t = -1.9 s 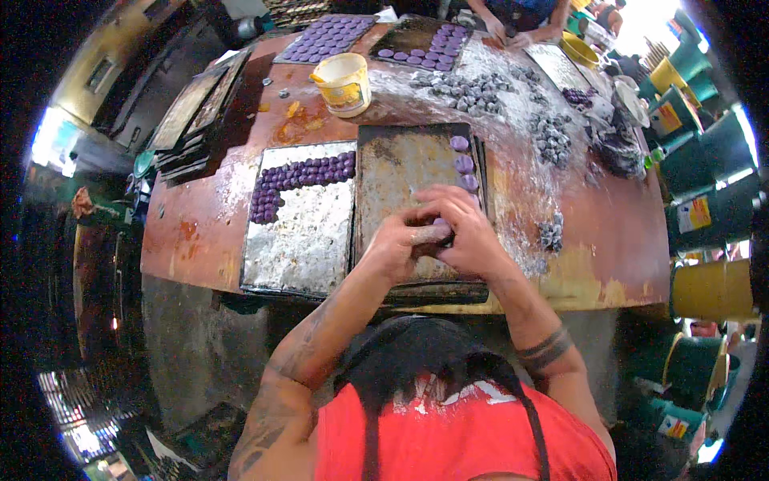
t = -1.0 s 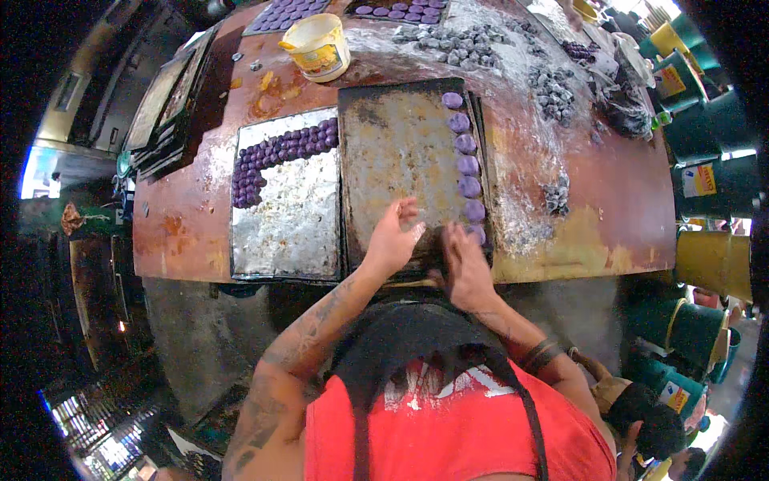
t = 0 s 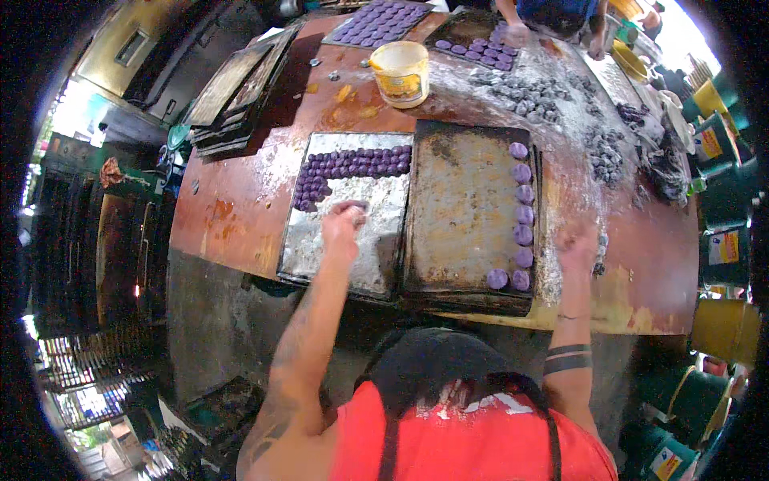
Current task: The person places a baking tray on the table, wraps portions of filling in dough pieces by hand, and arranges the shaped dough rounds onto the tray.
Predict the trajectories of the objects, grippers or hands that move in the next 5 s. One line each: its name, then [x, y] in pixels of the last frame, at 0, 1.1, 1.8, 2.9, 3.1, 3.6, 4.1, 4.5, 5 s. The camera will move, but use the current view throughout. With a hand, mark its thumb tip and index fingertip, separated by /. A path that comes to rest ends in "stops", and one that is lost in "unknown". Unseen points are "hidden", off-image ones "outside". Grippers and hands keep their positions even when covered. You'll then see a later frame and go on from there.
purple dough round: hidden [497, 216] [500, 228] [497, 257] stops
purple dough round: hidden hidden hidden [606, 285] [589, 279] [457, 242] [511, 221] [512, 246] [496, 232]
dark purple filling ball: hidden hidden hidden [300, 206] [311, 200] [446, 237] hidden hidden hidden
left hand: [352, 210]/[351, 203] [482, 215]/[482, 206] [498, 230]/[498, 218] [303, 206]/[297, 205] [316, 201]/[310, 199] [448, 240]/[452, 226] [495, 228]/[492, 217] [513, 241]/[510, 225] [487, 248]/[480, 218]
right hand: [574, 220]/[569, 227] [498, 221]/[500, 205] [496, 245]/[506, 221] [606, 277]/[604, 275] [574, 272]/[571, 276] [461, 251]/[459, 230] [509, 223]/[513, 205] [483, 254]/[491, 229] [498, 226]/[497, 222]

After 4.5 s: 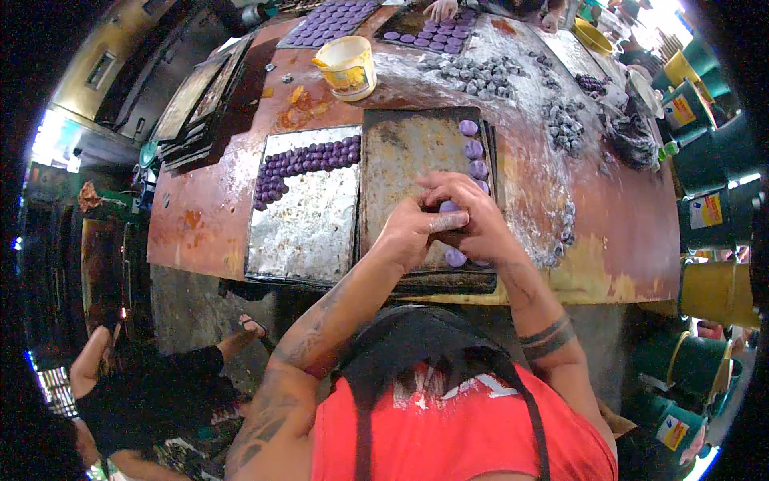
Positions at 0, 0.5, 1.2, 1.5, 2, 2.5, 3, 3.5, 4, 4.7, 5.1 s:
purple dough round: hidden hidden hidden [572, 258] [401, 201] [437, 197] [433, 219] [441, 227] [445, 210] [451, 188] [451, 188]
purple dough round: hidden hidden hidden hidden hidden hidden hidden hidden hidden [571, 262] [402, 189]
dark purple filling ball: hidden hidden hidden [276, 190] [394, 202] hidden hidden hidden hidden hidden hidden
left hand: [460, 212]/[459, 197] [444, 225]/[434, 196] [344, 199]/[346, 196] [274, 193]/[268, 190] [398, 201]/[398, 188] [419, 191]/[422, 182] [438, 210]/[436, 196] [432, 238]/[429, 224] [404, 247]/[400, 236] [283, 187]/[282, 180] [387, 192]/[385, 182]
right hand: [431, 228]/[434, 202] [454, 203]/[454, 200] [558, 263]/[564, 247] [572, 250]/[571, 251] [405, 204]/[404, 187] [428, 199]/[427, 187] [432, 213]/[428, 185] [440, 230]/[440, 224] [444, 208]/[444, 184] [583, 246]/[578, 249] [409, 198]/[406, 181]

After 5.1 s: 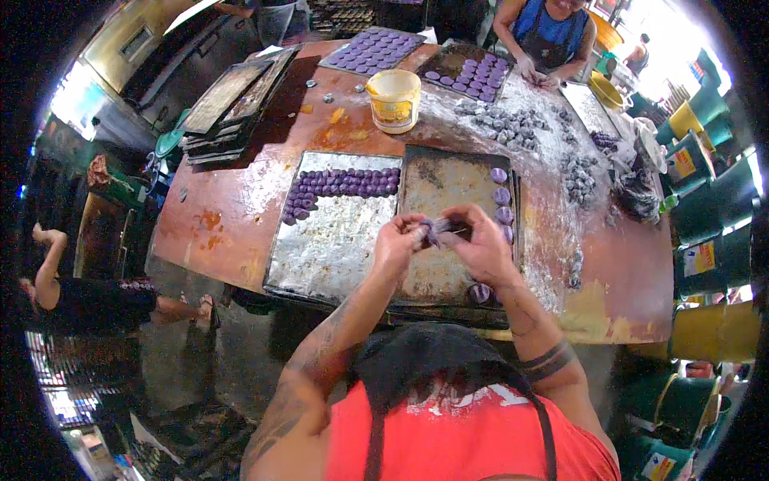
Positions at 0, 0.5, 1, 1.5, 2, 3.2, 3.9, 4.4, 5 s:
purple dough round: [442, 226] [465, 230] [474, 221] [473, 244] [476, 213] [482, 211] stops
purple dough round: hidden hidden hidden hidden hidden [454, 225] [483, 210] [494, 224] [480, 192]
left hand: [422, 227]/[420, 217] [457, 228]/[457, 215] [471, 216]/[468, 206] [474, 247]/[472, 244] [437, 256]/[429, 231] [439, 233]/[441, 224] [474, 216]/[472, 208] [482, 236]/[482, 229] [438, 247]/[439, 223]
right hand: [448, 235]/[447, 219] [462, 241]/[463, 226] [482, 236]/[482, 222] [461, 266]/[469, 248] [477, 222]/[481, 207] [461, 231]/[459, 217] [482, 222]/[485, 205] [467, 234]/[478, 219] [479, 203]/[486, 186]

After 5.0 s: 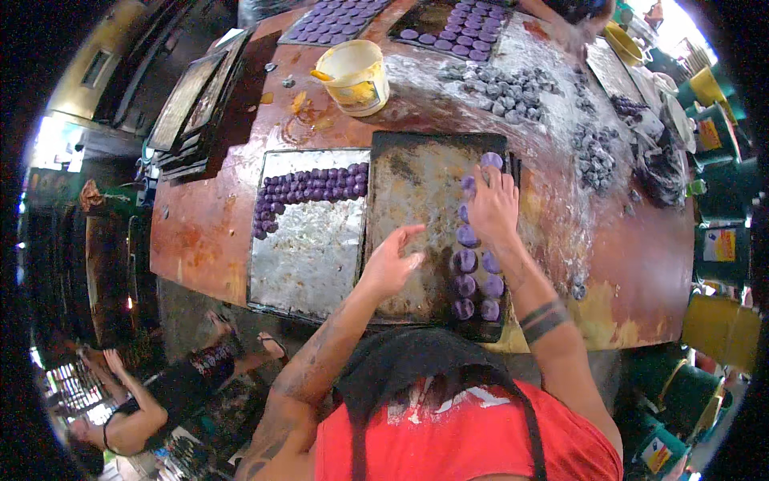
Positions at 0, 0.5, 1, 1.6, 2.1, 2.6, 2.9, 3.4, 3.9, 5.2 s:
purple dough round: hidden hidden hidden [572, 269] [563, 278] [462, 277] [465, 268] [455, 239] [455, 227] [463, 168]
dark purple filling ball: hidden hidden [362, 229] [405, 274] [427, 270] [451, 267] hidden hidden hidden hidden
left hand: [419, 257]/[421, 226] [281, 211]/[280, 205] [362, 227]/[359, 219] [400, 280]/[401, 264] [429, 276]/[429, 263] [452, 262]/[455, 248] [462, 261]/[463, 240] [449, 226]/[452, 216] [452, 229]/[450, 226] [304, 206]/[301, 198]
right hand: [472, 195]/[480, 173] [564, 274]/[578, 262] [575, 262]/[580, 257] [572, 265]/[578, 255] [573, 263]/[579, 256] [466, 268]/[467, 252] [460, 274]/[466, 254] [465, 249]/[465, 225] [439, 246]/[450, 231] [504, 242]/[508, 225]

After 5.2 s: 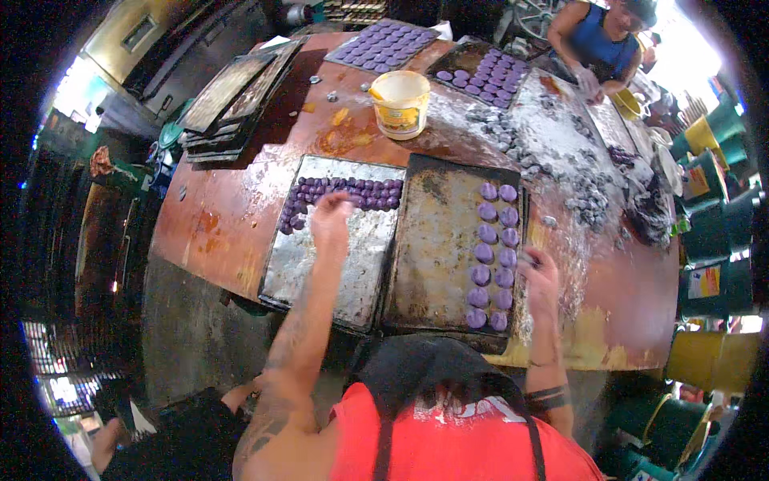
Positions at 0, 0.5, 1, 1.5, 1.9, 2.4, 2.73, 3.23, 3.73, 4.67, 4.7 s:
purple dough round: [529, 259] [466, 263] [484, 250] [492, 275] [463, 300] [453, 316] stops
purple dough round: hidden [542, 295] [542, 295] [542, 295] [542, 295] [542, 295] [568, 307] [451, 265] [463, 263] [447, 271] [440, 270]
dark purple filling ball: hidden hidden hidden hidden hidden hidden [305, 220] [434, 246] hidden hidden hidden
left hand: [347, 205]/[346, 197] [453, 256]/[456, 245] [475, 254]/[470, 235] [488, 281]/[487, 268] [439, 287]/[438, 259] [407, 282]/[410, 272] [305, 224]/[302, 215] [429, 245]/[429, 230] [452, 257]/[453, 244] [448, 275]/[448, 263] [445, 272]/[443, 262]
right hand: [520, 263]/[523, 250] [462, 266]/[463, 251] [489, 248]/[493, 236] [468, 276]/[479, 250] [462, 302]/[467, 285] [494, 302]/[491, 283] [567, 303]/[564, 300] [464, 272]/[464, 256] [459, 263]/[460, 251] [443, 282]/[451, 268] [442, 281]/[449, 267]

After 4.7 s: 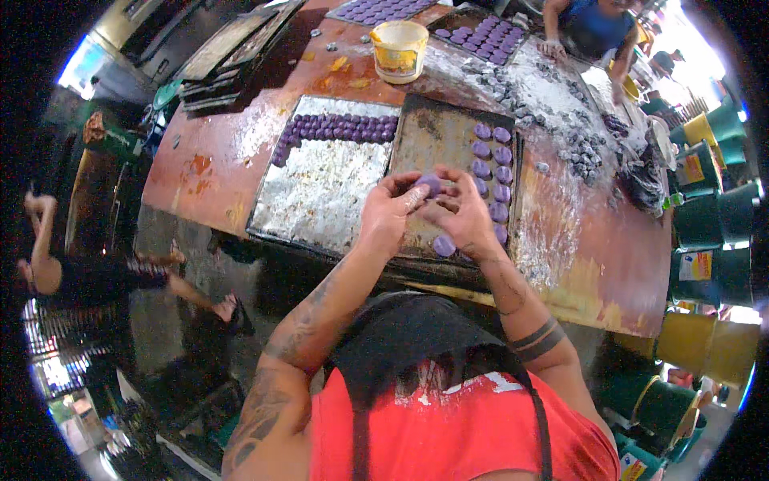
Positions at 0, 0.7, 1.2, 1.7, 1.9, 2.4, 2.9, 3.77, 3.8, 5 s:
purple dough round: [428, 185] [416, 242] stops
purple dough round: hidden hidden hidden [406, 194] [380, 190] [405, 174] [402, 196] hidden hidden [384, 243]
left hand: [433, 190]/[431, 184] [384, 254]/[384, 237] [285, 172]/[275, 164] [377, 182]/[377, 177] [384, 190]/[387, 179] [390, 178]/[391, 171] [400, 188]/[418, 190] [377, 215]/[379, 202] [380, 215]/[383, 203] [393, 262]/[384, 250]
right hand: [430, 200]/[436, 187] [453, 204]/[450, 192] [550, 226]/[546, 223] [408, 197]/[412, 189] [384, 193]/[383, 172] [405, 177]/[410, 162] [390, 204]/[387, 179] [389, 256]/[389, 242] [388, 257]/[387, 242] [488, 108]/[486, 92]

